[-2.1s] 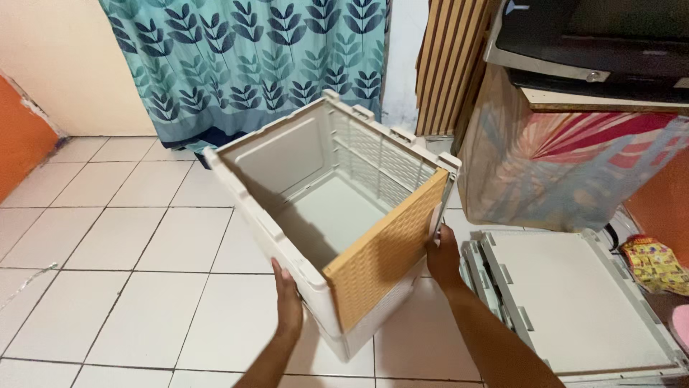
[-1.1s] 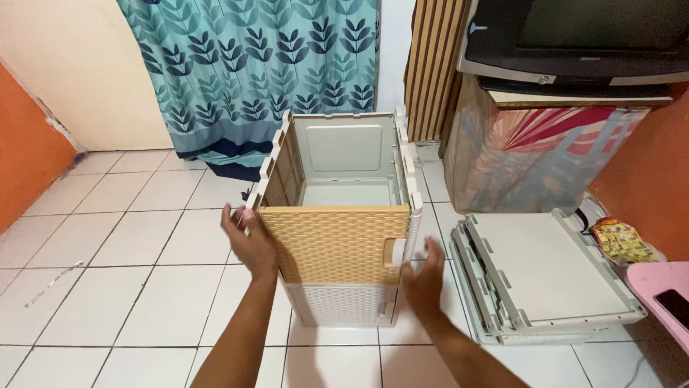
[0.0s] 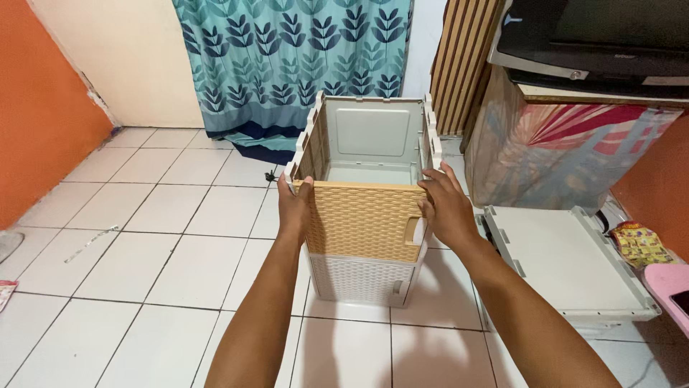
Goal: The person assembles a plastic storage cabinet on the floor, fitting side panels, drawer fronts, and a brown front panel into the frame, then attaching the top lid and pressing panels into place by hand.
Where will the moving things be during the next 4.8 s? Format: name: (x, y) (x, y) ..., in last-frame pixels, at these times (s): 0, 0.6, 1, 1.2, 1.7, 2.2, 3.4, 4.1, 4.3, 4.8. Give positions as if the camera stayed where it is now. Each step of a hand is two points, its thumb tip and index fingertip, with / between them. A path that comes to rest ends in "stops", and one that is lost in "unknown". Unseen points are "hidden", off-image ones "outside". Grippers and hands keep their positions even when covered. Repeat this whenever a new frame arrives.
white plastic lid panel: (565, 261) (565, 261) (565, 261) (565, 261) (551, 264) (592, 240) (356, 86) (371, 120) (370, 127) (367, 135)
left hand: (309, 179)/(290, 166) (338, 189)/(299, 176) (503, 271)/(501, 256) (524, 289)/(507, 275) (525, 286)/(510, 278) (554, 266)/(527, 238) (351, 118)/(337, 98) (301, 135)/(297, 131) (299, 140)/(302, 140) (299, 142)/(302, 145)
right hand: (420, 202)/(421, 186) (424, 207)/(438, 172) (516, 282)/(518, 281) (549, 312)/(568, 299) (564, 322)/(588, 311) (569, 297)/(612, 314) (417, 93)/(414, 101) (438, 149)/(448, 122) (438, 154)/(447, 125) (434, 159)/(446, 136)

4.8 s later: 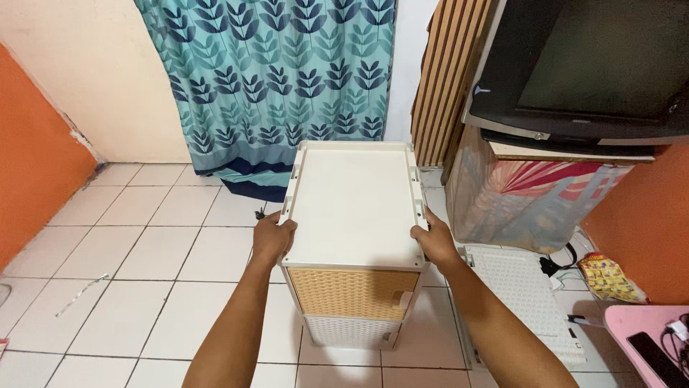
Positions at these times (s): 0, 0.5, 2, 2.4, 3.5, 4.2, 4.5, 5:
white plastic cabinet with tan door: (353, 280) (353, 280) (353, 280) (353, 280) (353, 280) (367, 311) stops
white plastic lid panel: (354, 203) (355, 204) (359, 206) (357, 206) (356, 206) (365, 235) stops
left hand: (294, 224)/(296, 223) (296, 224)/(299, 221) (296, 225)/(288, 215) (296, 228)/(289, 216) (294, 235)/(290, 220) (304, 254)/(301, 234) stops
right hand: (414, 233)/(425, 207) (415, 235)/(426, 210) (418, 233)/(426, 212) (418, 231)/(427, 208) (414, 233)/(423, 213) (322, 317)/(316, 285) (322, 305)/(312, 283) (320, 301)/(309, 283)

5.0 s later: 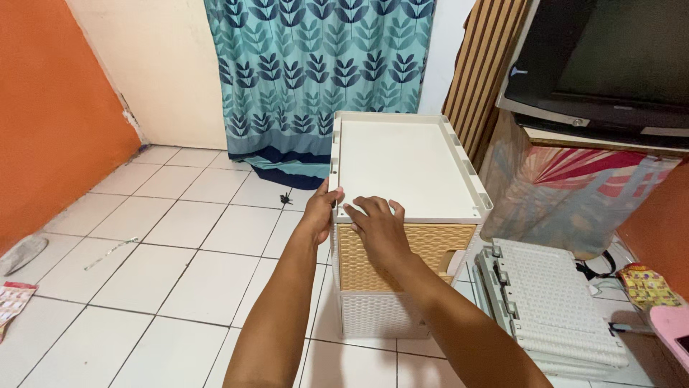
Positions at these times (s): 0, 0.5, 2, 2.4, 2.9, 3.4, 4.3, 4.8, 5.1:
white plastic cabinet with tan door: (402, 239) (392, 241) (407, 231) (409, 211) (409, 210) (408, 208) (404, 204) (410, 227) (411, 236)
white plastic lid panel: (404, 165) (395, 171) (424, 172) (421, 162) (421, 163) (421, 164) (417, 159) (420, 160) (421, 167)
left hand: (339, 190)/(335, 177) (335, 188)/(328, 182) (339, 135)/(337, 137) (338, 132)/(339, 135) (339, 138)/(338, 139) (340, 138)/(337, 140) (334, 142)/(329, 148) (338, 172)/(323, 181) (347, 180)/(325, 174)
right hand: (352, 226)/(343, 209) (432, 232)/(457, 212) (393, 169)/(398, 156) (365, 182)/(360, 156) (365, 182)/(358, 156) (365, 184)/(359, 156) (384, 191)/(364, 166) (425, 209)/(396, 185) (469, 192)/(469, 175)

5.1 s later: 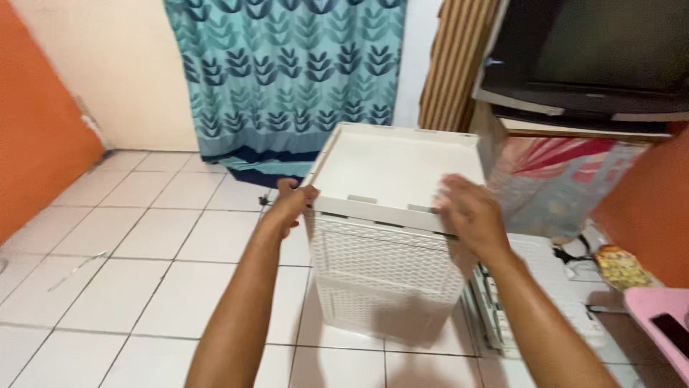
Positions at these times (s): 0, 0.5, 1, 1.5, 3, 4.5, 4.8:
white plastic cabinet with tan door: (388, 242) (392, 250) (393, 254) (394, 252) (390, 257) stops
white plastic lid panel: (394, 172) (401, 179) (399, 183) stops
left hand: (318, 190)/(296, 184) (317, 191)/(310, 172) (316, 191)/(309, 173) (325, 221)/(317, 194) (369, 230)/(346, 222) stops
right hand: (442, 201)/(441, 184) (485, 219)/(473, 221) (483, 219)/(472, 218) (477, 212)/(480, 218) (395, 225)/(373, 199) (380, 231)/(368, 201) (375, 233)/(365, 200)

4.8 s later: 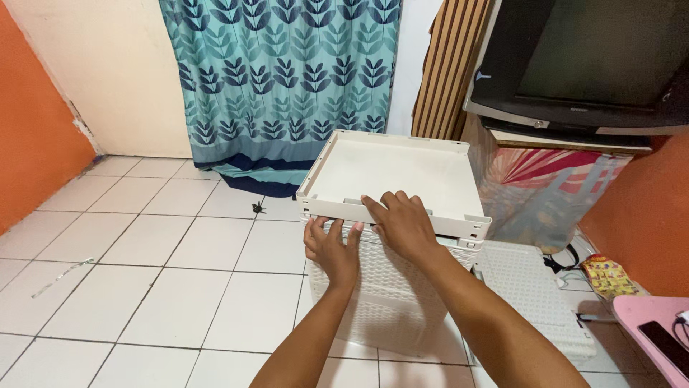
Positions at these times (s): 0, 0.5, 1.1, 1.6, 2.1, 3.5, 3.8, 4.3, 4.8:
white plastic cabinet with tan door: (388, 248) (390, 252) (391, 255) (392, 252) (393, 250) (396, 242) (363, 231) (366, 223) (380, 231)
white plastic lid panel: (395, 180) (398, 179) (401, 182) (400, 183) (402, 181) (396, 178) (367, 170) (377, 165) (382, 166)
left hand: (363, 226)/(347, 221) (367, 229)/(337, 224) (364, 230)/(362, 203) (367, 234)/(356, 209) (367, 232)/(360, 206) (340, 221)/(337, 217) (394, 236)/(379, 227) (308, 174)/(295, 166) (327, 200)/(315, 200)
right hand: (375, 229)/(365, 196) (390, 234)/(373, 194) (468, 253)/(490, 219) (468, 253)/(488, 227) (466, 252)/(476, 220) (441, 202)/(479, 214) (403, 203)/(429, 194) (402, 219)/(424, 205) (457, 207)/(458, 193)

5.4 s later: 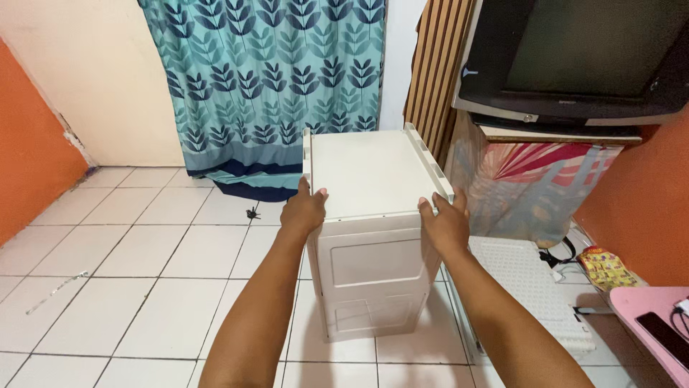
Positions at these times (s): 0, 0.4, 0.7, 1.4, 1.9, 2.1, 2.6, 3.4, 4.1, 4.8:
white plastic cabinet with tan door: (374, 237) (372, 239) (376, 242) (359, 247) (358, 245) (365, 241) (365, 236) (374, 232) (368, 238) (380, 245)
left hand: (324, 192)/(300, 178) (355, 193)/(332, 166) (380, 198)/(356, 179) (334, 207)/(313, 183) (358, 218)/(327, 195) (330, 213)/(307, 184) (340, 222)/(341, 229) (364, 227)/(339, 207) (395, 215)/(340, 198) (318, 214)/(301, 177)
right hand: (421, 202)/(433, 197) (418, 204)/(420, 203) (419, 206)/(421, 203) (393, 229)/(412, 241) (445, 226)/(444, 222) (445, 231)/(459, 215) (438, 216)/(455, 200) (444, 201)/(449, 180) (410, 253)/(420, 220) (479, 218)/(489, 208)

